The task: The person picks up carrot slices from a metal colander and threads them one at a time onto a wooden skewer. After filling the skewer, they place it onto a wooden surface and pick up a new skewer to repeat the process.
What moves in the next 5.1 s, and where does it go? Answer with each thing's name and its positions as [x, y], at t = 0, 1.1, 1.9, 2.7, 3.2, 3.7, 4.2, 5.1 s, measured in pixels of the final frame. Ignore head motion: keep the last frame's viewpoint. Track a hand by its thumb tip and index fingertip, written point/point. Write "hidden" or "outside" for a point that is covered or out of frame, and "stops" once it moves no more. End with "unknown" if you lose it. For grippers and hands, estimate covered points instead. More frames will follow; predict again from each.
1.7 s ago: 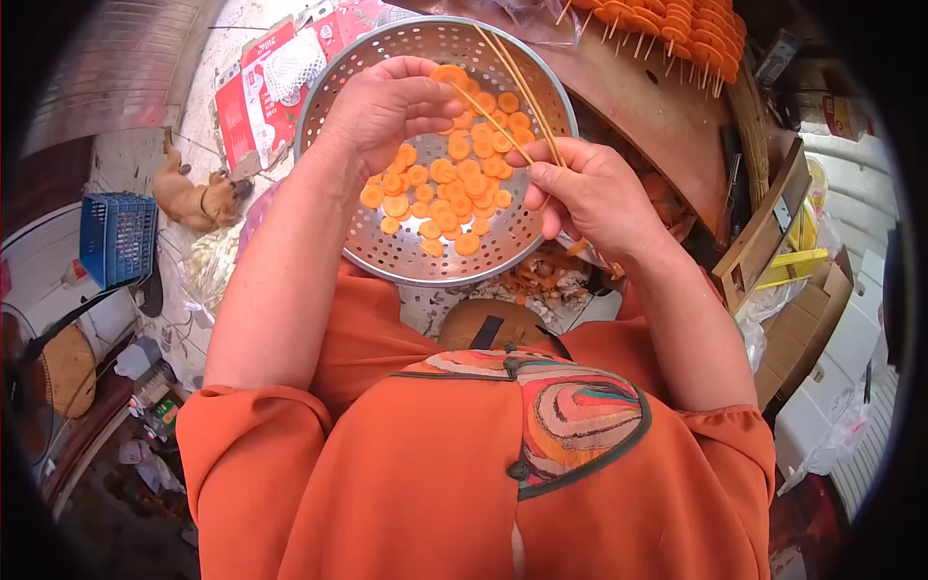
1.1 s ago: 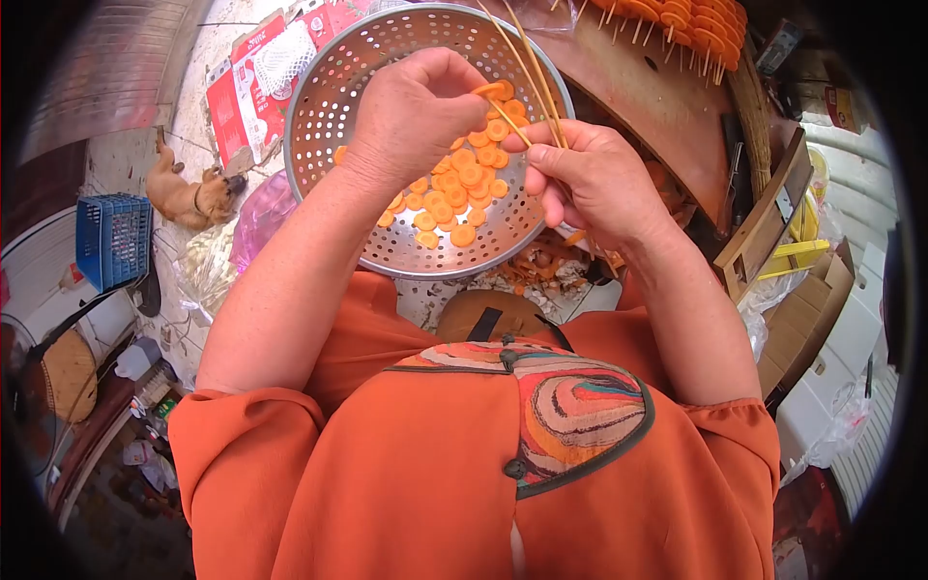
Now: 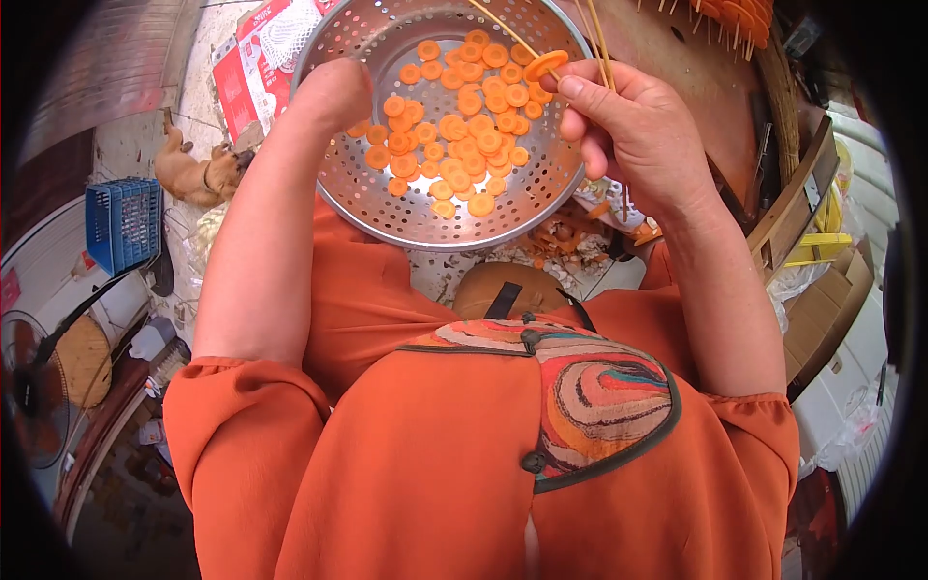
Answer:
wooden skewer: [510, 33] [450, 50] [505, 32] [496, 39] [468, 65] [447, 56] [468, 61] [506, 25]
pair of wooden skewers: [609, 80] [581, 77] [627, 78] [614, 86] [598, 100] [587, 80] [597, 84] [630, 87]
carrot slice: [545, 65] [533, 106] [556, 77] [544, 80] [529, 107] [527, 113] [533, 113] [553, 73]
carrot slice: hidden outside [538, 55] [526, 61] [509, 92] [508, 96] [514, 96] [537, 53]
carrot slice: hidden hidden hidden hidden [407, 109] outside outside [520, 36]
left hand: [349, 100]/[359, 89] [342, 3]/outside [534, 65]/[523, 49] [367, 156]/[360, 145] [402, 109]/[403, 101] [332, 8]/[332, 2] [368, 2]/[364, 0] [414, 97]/[406, 95]
right hand: [565, 79]/[555, 94] [554, 117]/[547, 133] [576, 87]/[564, 96] [565, 94]/[555, 107] [554, 119]/[547, 134] [548, 122]/[546, 138] [552, 122]/[550, 137] [572, 91]/[563, 102]

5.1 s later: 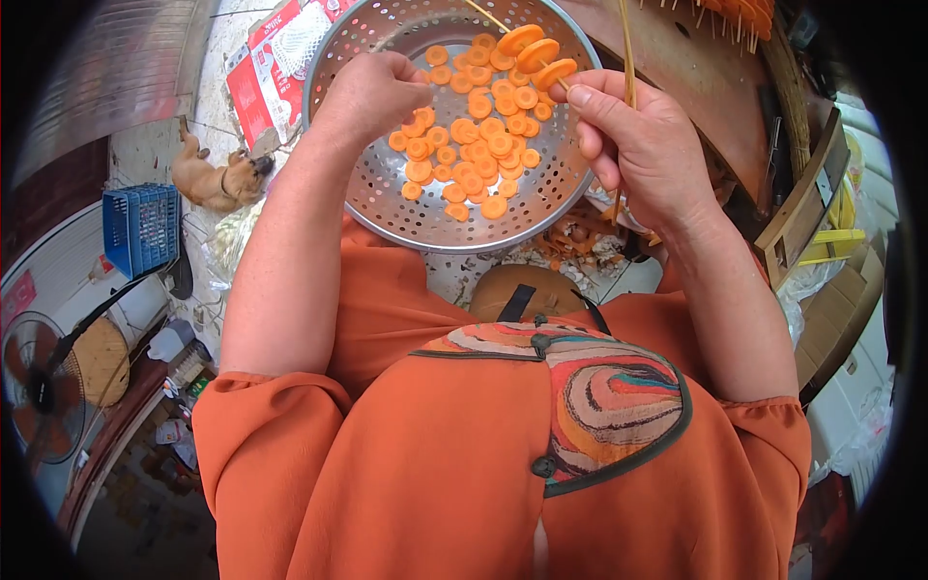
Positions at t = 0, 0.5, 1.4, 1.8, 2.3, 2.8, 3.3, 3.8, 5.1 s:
wooden skewer: [505, 29] [466, 57] [427, 195] [445, 257] [459, 282] [544, 161] [566, 135] [574, 97] [508, 81]
pair of wooden skewers: [631, 84] [604, 101] [588, 182] [613, 253] [664, 298] [728, 258] [724, 231] [726, 195] [652, 136]
carrot slice: [554, 74] [528, 101] [529, 239] [526, 295] [555, 326] [625, 252] [633, 221] [640, 182] [578, 140]
carrot slice: [536, 55] [507, 85] [503, 224] [501, 280] [531, 310] [611, 228] [617, 195] [625, 154] [557, 119]
carrot slice: [519, 39] [491, 71] [478, 212] [474, 270] [505, 297] [591, 205] [599, 170] [606, 130] [538, 103]
carrot slice: hidden hidden [287, 119] [406, 199] [474, 286] [568, 179] [579, 149] [586, 107] [521, 87]
left hand: [423, 102]/[415, 100] [413, 180]/[400, 170] [285, 136]/[280, 119] [389, 222]/[375, 204] [351, 360]/[333, 326] unknown
right hand: [572, 91]/[565, 103] [554, 109]/[541, 120] [553, 252]/[548, 259] [552, 312]/[539, 312] [586, 341]/[560, 332] [652, 285]/[611, 263] [663, 251]/[625, 239] [668, 208]/[639, 209] [602, 155]/[592, 171]

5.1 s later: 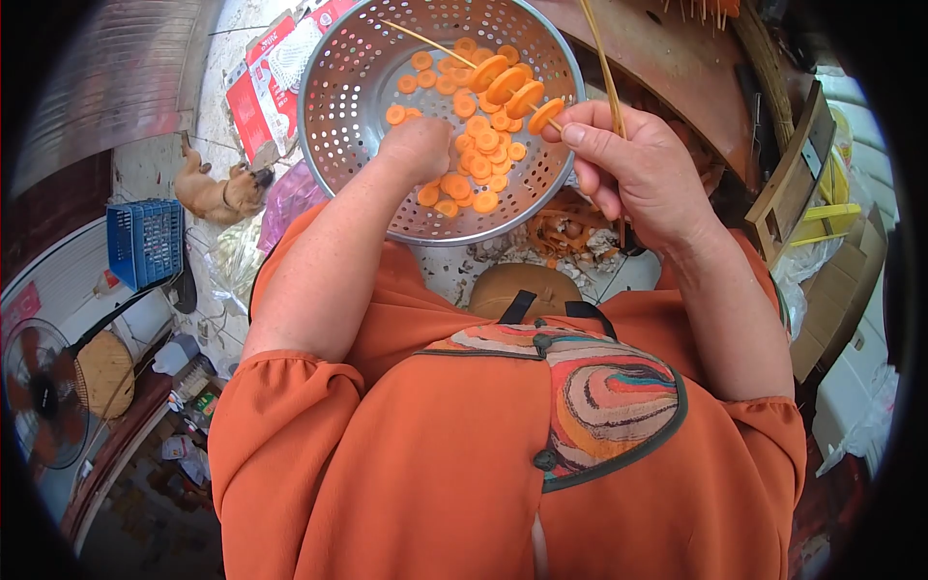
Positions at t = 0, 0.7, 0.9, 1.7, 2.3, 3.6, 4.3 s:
wooden skewer: [476, 68] [465, 63] [470, 65] [503, 38] [502, 52] [460, 63] [485, 44]
pair of wooden skewers: [615, 104] [597, 75] [602, 79] [632, 87] [628, 100] [597, 77] [625, 77]
carrot slice: [545, 116] [545, 120] [549, 123] [562, 95] [558, 100] [542, 122] [555, 104]
carrot slice: [523, 99] [524, 103] [529, 106] [542, 76] [540, 82] [521, 104] [534, 86]
carrot slice: [505, 86] [506, 88] [510, 90] [525, 59] [523, 67] [500, 90] [516, 68]
carrot slice: [487, 72] [486, 76] [491, 78] [509, 45] [507, 55] [482, 77] [499, 53]
carrot slice: hidden [374, 8] [379, 6] [496, 28] [493, 44] [465, 65] [482, 41]
carrot slice: hidden hidden hidden hidden hidden [370, 12] [457, 18]
left hand: [440, 151]/[436, 144] [372, 14]/[370, 11] [377, 11]/[369, 9] [478, 30]/[481, 29] [475, 216]/[470, 197] [367, 21]/[365, 14] [443, 23]/[438, 16]
right hand: [568, 127]/[562, 145] [562, 131]/[559, 145] [565, 133]/[562, 147] [582, 110]/[572, 119] [580, 112]/[566, 126] [559, 130]/[555, 147] [576, 115]/[562, 128]

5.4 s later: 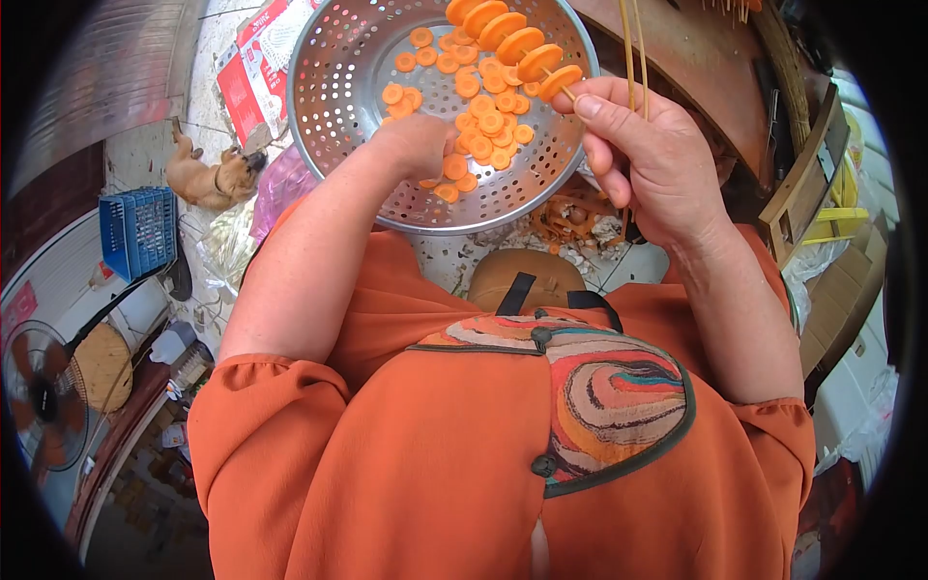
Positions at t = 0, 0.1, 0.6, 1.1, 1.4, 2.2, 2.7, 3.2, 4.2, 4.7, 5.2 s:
wooden skewer: [494, 25] [488, 28] [482, 42] [481, 35] [474, 57] [456, 51] [474, 38] [484, 35] [465, 54] [461, 52] [481, 32]
pair of wooden skewers: [638, 87] [633, 88] [626, 93] [623, 84] [615, 93] [609, 83] [614, 79] [622, 80] [599, 83] [599, 78] [613, 75]
carrot slice: [558, 83] [553, 85] [548, 94] [545, 87] [540, 105] [539, 110] [542, 100] [549, 93] [533, 106] [532, 108] [543, 92]
carrot slice: [539, 62] [533, 64] [526, 75] [524, 68] [519, 88] [516, 92] [520, 80] [530, 73] [513, 88] [512, 89] [525, 71]
carrot slice: [519, 45] [514, 48] [506, 59] [505, 52] [500, 73] [494, 75] [503, 64] [512, 56] [493, 72] [492, 73] [505, 54]
carrot slice: [502, 30] [497, 34] [487, 46] [487, 39] [480, 60] [475, 62] [486, 48] [495, 42] [473, 59] [472, 61] [491, 39]
carrot slice: [484, 17] [480, 22] [470, 34] [471, 28] [464, 49] [455, 49] [470, 35] [478, 30] [456, 47] [454, 48] [475, 25]
carrot slice: [465, 7] [461, 12] [453, 24] [454, 18] [446, 39] [437, 38] [453, 22] [462, 17] [439, 36] [437, 38] [459, 12]
carrot slice: hidden hidden hidden hidden [394, 75] outside [435, 13] [448, 12] [421, 30] [419, 31] [443, 4]
carrot slice: hidden hidden hidden hidden hidden hidden hidden hidden [382, 9] outside outside
left hand: [430, 174]/[435, 155] [440, 181]/[440, 162] [416, 132]/[414, 129] [401, 114]/[390, 86] [390, 80]/[381, 66] [356, 9]/[340, 0] [413, 13]/[412, 7] [429, 14]/[432, 9] [381, 19]/[375, 10] [358, 6]/[352, 1] outside
right hand: [583, 97]/[569, 113] [578, 99]/[565, 115] [571, 106]/[552, 119] [566, 99]/[560, 117] [562, 118]/[558, 137] [558, 121]/[559, 142] [560, 117]/[559, 137] [565, 107]/[565, 128] [552, 119]/[551, 139] [551, 116]/[551, 136] [557, 102]/[558, 124]

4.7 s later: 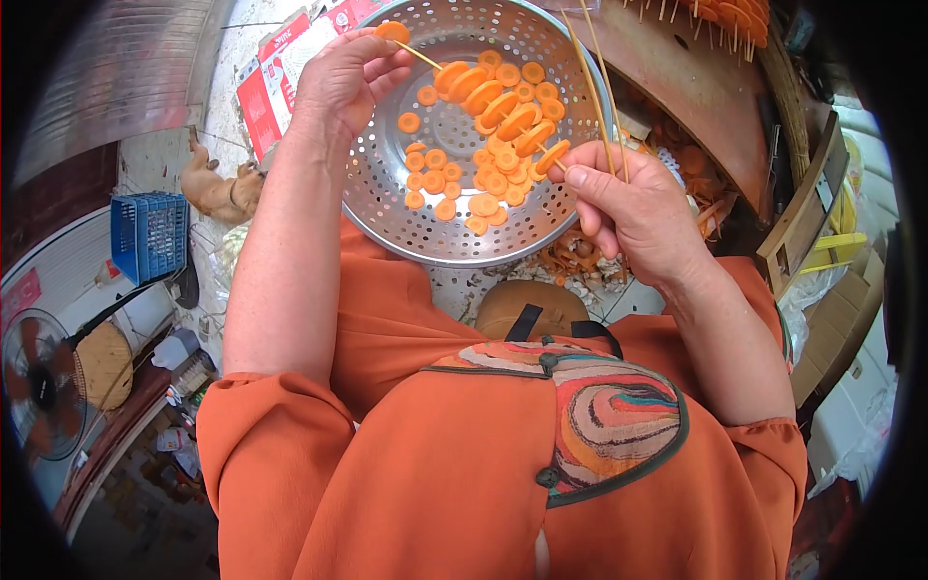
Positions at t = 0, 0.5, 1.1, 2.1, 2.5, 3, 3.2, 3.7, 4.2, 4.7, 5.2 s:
wooden skewer: [489, 100] [509, 83] [533, 59] [559, 59] [565, 59] [559, 61] [556, 60] [549, 84] [518, 78] [533, 66] [561, 48]
pair of wooden skewers: [613, 130] [626, 129] [650, 126] [677, 135] [681, 134] [675, 135] [673, 133] [660, 132] [643, 117] [657, 119] [683, 115]
carrot slice: [551, 157] [562, 143] [585, 124] [610, 126] [615, 126] [608, 127] [606, 126] [598, 141] [582, 145] [593, 134] [615, 115]
carrot slice: [534, 138] [547, 123] [570, 105] [594, 106] [601, 106] [593, 106] [591, 105] [583, 123] [564, 125] [576, 114] [600, 95]
carrot slice: [516, 122] [530, 105] [556, 88] [581, 88] [587, 88] [579, 88] [577, 87] [569, 106] [547, 107] [561, 95] [586, 77]
carrot slice: [499, 109] [517, 90] [543, 72] [568, 72] [574, 71] [567, 73] [564, 72] [556, 92] [530, 90] [547, 78] [572, 60]
carrot slice: [483, 96] [503, 75] [530, 59] [555, 57] [561, 57] [554, 59] [551, 57] [543, 79] [515, 75] [530, 64] [560, 47]
carrot slice: [467, 84] [489, 62] [517, 46] [542, 44] [550, 44] [541, 45] [538, 44] [529, 66] [498, 61] [517, 49] [546, 33]
carrot slice: [451, 77] [475, 52] [503, 35] [529, 33] [537, 33] [529, 35] [525, 34] [517, 56] [484, 50] [504, 38] [532, 22]
carrot slice: [393, 32] [463, 36] [491, 29] [517, 24] [526, 24] [518, 25] [515, 24] [507, 46] [470, 40] [492, 27] [522, 11]
carrot slice: hidden hidden hidden hidden hidden hidden hidden hidden [422, 5] [476, 14] [512, 4]
left hand: [388, 40]/[382, 34] [445, 38]/[452, 38] [451, 57]/[452, 54] [457, 149]/[461, 144] [497, 112]/[497, 99] [494, 135]/[494, 126] [492, 138]/[502, 125] [478, 69]/[474, 58] [417, 12]/[418, 8] [457, 14]/[458, 13] [470, 12]/[480, 12]
right hand: [568, 166]/[566, 183] [575, 154]/[574, 173] [600, 140]/[585, 152] [633, 141]/[610, 150] [637, 143]/[618, 154] [631, 145]/[613, 153] [626, 144]/[612, 154] [620, 151]/[609, 164] [602, 159]/[590, 170] [609, 151]/[597, 163] [636, 131]/[618, 142]

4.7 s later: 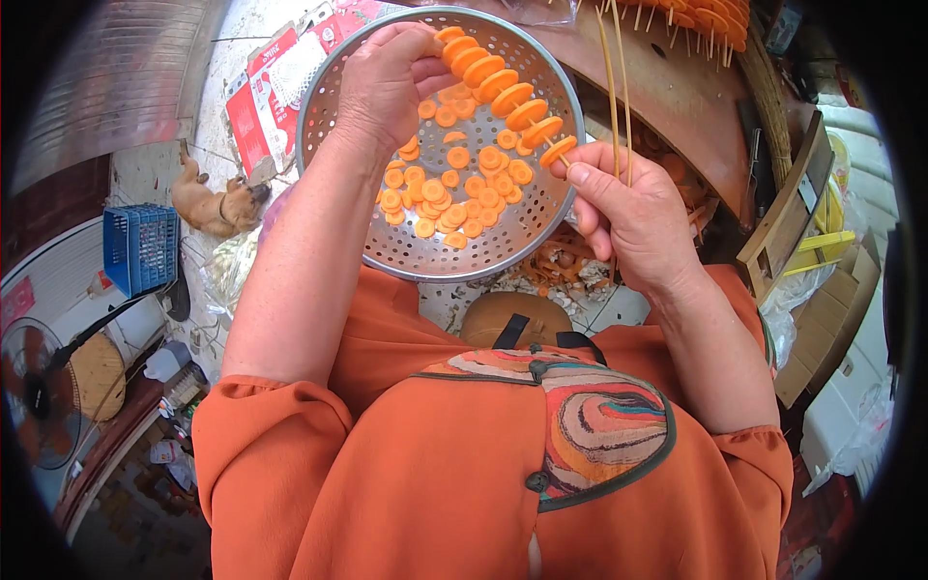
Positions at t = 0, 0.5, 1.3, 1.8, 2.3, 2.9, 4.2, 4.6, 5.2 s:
wooden skewer: [499, 87] [526, 68] [510, 89] [487, 81] [494, 80] [506, 66] [490, 80] [496, 72] [502, 71]
pair of wooden skewers: [622, 133] [648, 128] [624, 132] [615, 126] [622, 129] [633, 124] [613, 125] [622, 123] [628, 124]
carrot slice: [558, 151] [580, 132] [564, 148] [552, 145] [557, 149] [566, 134] [551, 145] [558, 142] [562, 141]
carrot slice: [541, 132] [565, 112] [548, 130] [535, 125] [540, 129] [551, 113] [534, 127] [540, 123] [546, 120]
carrot slice: [526, 115] [551, 95] [533, 114] [516, 109] [524, 111] [534, 97] [517, 109] [524, 104] [529, 102]
carrot slice: [512, 99] [537, 79] [519, 99] [501, 92] [508, 96] [519, 80] [503, 94] [510, 87] [516, 84]
carrot slice: [496, 86] [525, 66] [507, 86] [484, 78] [494, 80] [506, 66] [489, 80] [496, 72] [503, 69]
carrot slice: [483, 71] [511, 53] [493, 73] [470, 65] [478, 68] [491, 54] [475, 65] [480, 57] [488, 54]
carrot slice: [470, 61] [497, 43] [481, 64] [454, 55] [464, 57] [477, 44] [461, 56] [467, 46] [475, 44]
carrot slice: [458, 51] [487, 33] [470, 54] [442, 46] [453, 46] [467, 33] [449, 46] [456, 34] [463, 32]
carrot slice: [448, 35] [478, 26] [460, 46] [431, 37] [443, 37] [457, 24] [438, 37] [446, 25] [454, 22]
carrot slice: hidden hidden [436, 31] [400, 12] [424, 17] [447, 15] [428, 30] [436, 17] [445, 13]
carrot slice: hidden hidden hidden hidden hidden hidden [408, 10] [423, 5] [435, 7]
left hand: [429, 36]/[430, 34] [443, 32]/[453, 31] [436, 36]/[431, 31] [384, 18]/[384, 15] [414, 12]/[420, 3] [433, 9]/[446, 1] [403, 12]/[405, 4] [415, 2]/outside [416, 6]/[429, 1]
right hand: [574, 167]/[563, 179] [601, 147]/[584, 158] [583, 161]/[570, 172] [572, 158]/[558, 168] [575, 160]/[564, 172] [585, 147]/[567, 155] [569, 158]/[556, 169] [574, 156]/[560, 168] [582, 155]/[566, 167]

